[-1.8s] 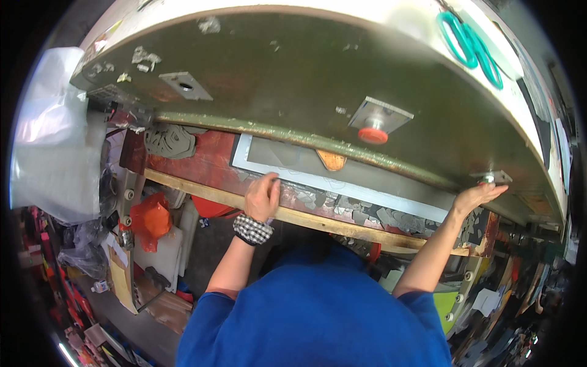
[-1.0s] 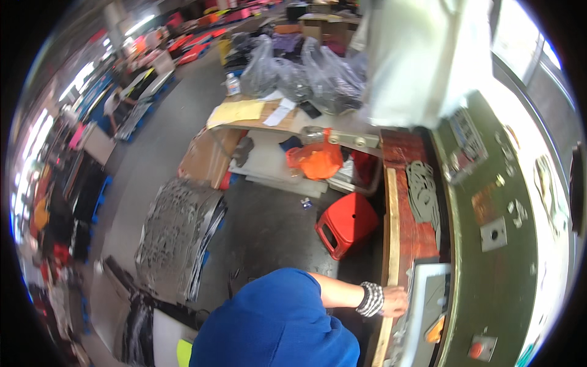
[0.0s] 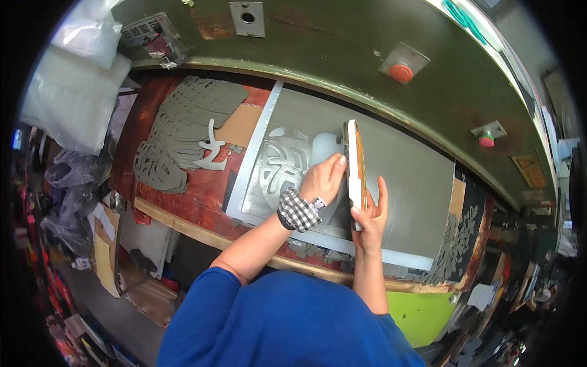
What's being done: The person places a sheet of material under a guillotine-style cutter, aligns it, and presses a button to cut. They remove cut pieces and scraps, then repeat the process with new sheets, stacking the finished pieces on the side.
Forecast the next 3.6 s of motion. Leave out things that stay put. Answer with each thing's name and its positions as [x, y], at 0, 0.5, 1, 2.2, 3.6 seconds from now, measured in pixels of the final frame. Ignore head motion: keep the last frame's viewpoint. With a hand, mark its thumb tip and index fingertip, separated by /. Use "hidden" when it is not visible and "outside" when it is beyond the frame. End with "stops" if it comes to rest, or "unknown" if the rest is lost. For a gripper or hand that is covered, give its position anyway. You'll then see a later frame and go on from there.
yellow cutting die: [355, 172] [404, 203] [363, 182] hidden [415, 246]
red wooden sliding table: [293, 255] [293, 255] [300, 257] [302, 189] [299, 271]
white cutting board: [326, 240] [326, 240] [328, 235] [352, 185] [320, 256]
bunch of grey cut-out pieces: [283, 167] [274, 161] [298, 197] stops
left hand: [343, 157]/[335, 166] [299, 166]/[297, 148] [270, 227]/[276, 219] [341, 214]/[332, 214] [371, 244]/[373, 236]
right hand: [350, 208]/[378, 176] [380, 240]/[411, 221] [348, 216]/[389, 189] [404, 236]/[410, 229] [413, 277]/[416, 262]

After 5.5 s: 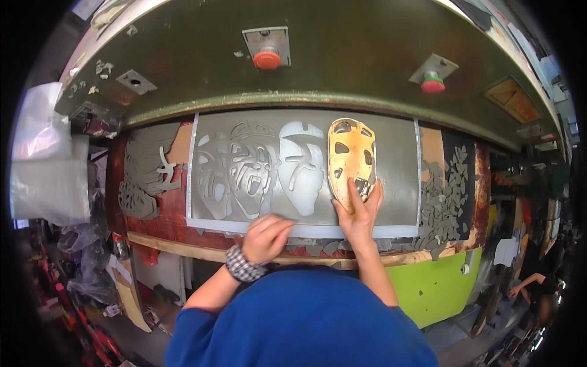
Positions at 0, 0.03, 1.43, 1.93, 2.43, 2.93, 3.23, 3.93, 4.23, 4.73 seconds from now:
yellow cutting die: [352, 161] [351, 163] [353, 172] [346, 134] [381, 139] [459, 220] [456, 201] [403, 150] [402, 168] [403, 170]
red wooden sliding table: [298, 254] [298, 254] [297, 228] [301, 245] [301, 245] [301, 245] [301, 245] [292, 238] [289, 231] [299, 204]
white cutting board: [307, 230] [307, 230] [305, 194] [303, 216] [303, 216] [303, 216] [303, 216] [285, 210] [281, 196] [291, 161]
left hand: [295, 231]/[296, 225] [282, 232]/[284, 226] [258, 238]/[257, 236] [287, 188]/[291, 179] [360, 128]/[353, 139] [312, 148]/[311, 157] [258, 168]/[269, 169] [233, 217]/[236, 210] [246, 222]/[247, 217] [245, 197]/[246, 194]
right hand: [338, 202]/[355, 175] [334, 204]/[352, 177] [334, 245]/[343, 238] [325, 174]/[359, 141] [382, 173]/[399, 147] [464, 241]/[452, 216] [445, 227]/[445, 205] [406, 179]/[433, 165] [450, 143]/[490, 148] [397, 178]/[434, 171]

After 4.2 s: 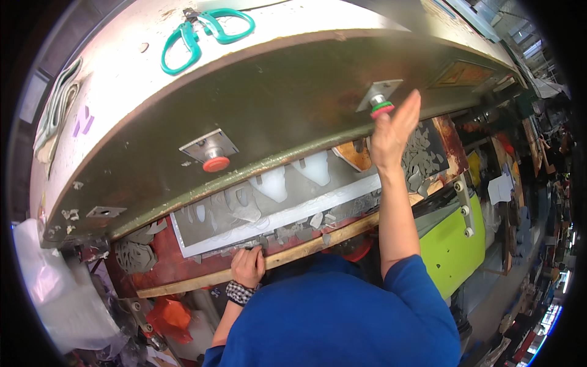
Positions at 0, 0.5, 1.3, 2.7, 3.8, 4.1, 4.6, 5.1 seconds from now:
yellow cutting die: [356, 153] [358, 154] [361, 155] [407, 163] [387, 175] stops
large grey material sheet: [280, 191] [280, 191] [280, 191] [280, 191] [287, 186] [296, 181] [303, 179] [293, 182]
red wooden sliding table: [298, 245] [297, 220] [336, 261] [266, 278] stops
white cutting board: [280, 218] [277, 188] [320, 241] [367, 104] stops
bunch of grey cut-out pieces: [237, 204] [237, 204] [237, 204] [237, 204] [251, 215] [219, 132] [238, 148] [204, 191]
left hand: [260, 251]/[260, 246] [252, 230]/[251, 227] [305, 238]/[302, 237] [303, 228]/[285, 216] [254, 207]/[263, 210] [195, 148]/[212, 134] [202, 140]/[221, 141] [204, 216]/[210, 199]
right hand: [381, 116]/[418, 100] [358, 163]/[386, 143] [357, 188]/[369, 154] [400, 190]/[411, 162] [306, 264]/[295, 258] [293, 256]/[285, 241] [294, 243]/[279, 238] [271, 263]/[264, 253]

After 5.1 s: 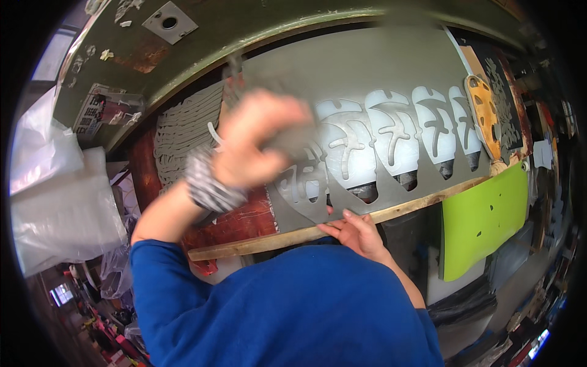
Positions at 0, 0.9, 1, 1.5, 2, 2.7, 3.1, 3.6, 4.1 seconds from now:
yellow cutting die: [483, 116] [483, 116] [483, 116] [483, 116] [483, 116] [483, 116] [483, 116] [473, 97] [490, 109]
large grey material sheet: [371, 119] [369, 113] [373, 118] [374, 116] [385, 112] [392, 116] [370, 89] [347, 89] [353, 89]
bunch of grey cut-out pieces: [275, 115] [184, 107] [191, 105] [131, 136] [119, 206] [190, 197] stops
left hand: [284, 143]/[303, 115] [128, 114]/[140, 94] [134, 103]/[145, 91] [104, 145]/[108, 129] [91, 225]/[95, 212] [268, 201]/[252, 179] [254, 124]/[241, 106] [233, 126]/[219, 115] [262, 147]/[246, 133]
right hand: [349, 211]/[339, 198] [361, 204]/[349, 205] [367, 210]/[356, 209] [395, 227]/[384, 221] [454, 197]/[446, 194] [471, 195]/[461, 190] [439, 190]/[436, 202] [453, 142]/[464, 106] [493, 124]/[475, 106]

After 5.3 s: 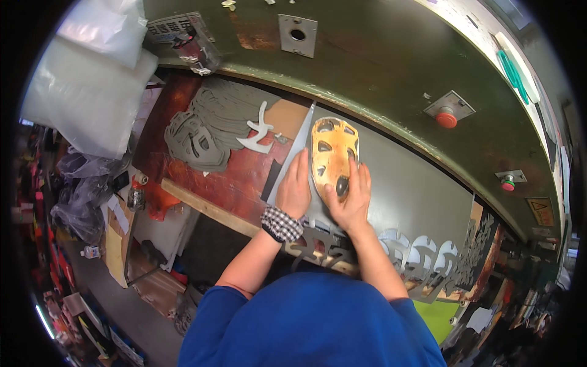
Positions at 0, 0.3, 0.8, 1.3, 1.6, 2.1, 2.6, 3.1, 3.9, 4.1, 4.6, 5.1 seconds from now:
yellow cutting die: [335, 158] [329, 175] [329, 175] [329, 175] [326, 158] [356, 161] [382, 178] [378, 195] [378, 195] [378, 195] [363, 183] [401, 185]
large grey material sheet: [390, 197] [378, 212] [377, 219] [379, 225] [396, 193] [396, 193] [392, 190] [379, 216] [385, 217] [385, 227] [386, 194] [386, 194]
red wooden sliding table: [312, 252] [312, 252] [333, 236] [318, 250] [319, 252] [319, 252] [319, 252] [319, 252] [325, 239] [325, 248] [325, 256] [325, 256]
white cutting board: [298, 147] [298, 147] [281, 168] [288, 179] [307, 143] [307, 143] [307, 143] [307, 143] [277, 179] [299, 186] [289, 155] [289, 155]
left hand: [303, 176]/[302, 149] [280, 175]/[276, 162] [280, 189]/[276, 195] [274, 208]/[274, 213] [293, 180]/[292, 168] [321, 161]/[313, 168] [299, 173]/[293, 153] [271, 175]/[270, 172] [295, 187]/[291, 189] [307, 199]/[304, 203] [285, 197]/[279, 185] [356, 170]/[349, 183]
right hand: [329, 188]/[353, 160] [473, 217]/[485, 223] [467, 232]/[491, 241] [458, 264]/[464, 266] [320, 200]/[343, 164] [364, 203]/[381, 171] [367, 220]/[403, 191] [480, 219]/[496, 226] [461, 240]/[461, 243] [464, 232]/[468, 234] [346, 224]/[375, 194] [403, 218]/[410, 191]

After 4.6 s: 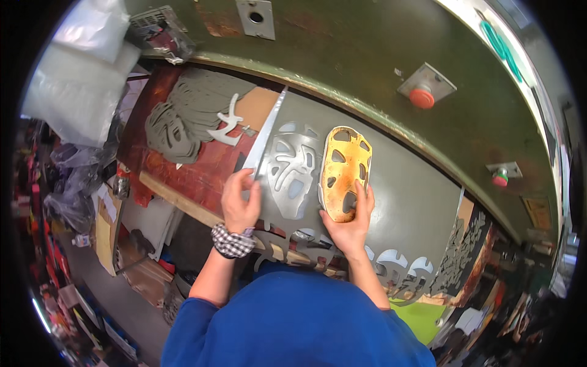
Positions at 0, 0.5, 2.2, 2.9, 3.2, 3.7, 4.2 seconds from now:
yellow cutting die: [345, 172] [387, 177] [383, 175] [374, 193] [374, 193] [374, 193] [370, 173]
large grey material sheet: [371, 188] [371, 188] [371, 188] [371, 188] [343, 214] [347, 215] [370, 196]
red wooden sliding table: [293, 252] [293, 252] [293, 252] [293, 252] [311, 232] [317, 227] [309, 247]
white cutting board: [263, 138] [263, 138] [263, 138] [263, 138] [222, 145] [231, 139] [241, 134]
grey cut-out piece: hidden [350, 179] [322, 170] stops
left hand: [261, 184]/[256, 170] [339, 157]/[331, 171] [310, 185]/[320, 157] [257, 157]/[259, 149] [226, 165]/[224, 168] [227, 162]/[227, 171] [221, 172]/[220, 171]
right hand: [327, 215]/[360, 184] [388, 213]/[400, 184] [362, 217]/[391, 197] [468, 220]/[489, 231] [474, 225]/[499, 249] [433, 257]/[432, 257] [345, 205]/[380, 179]

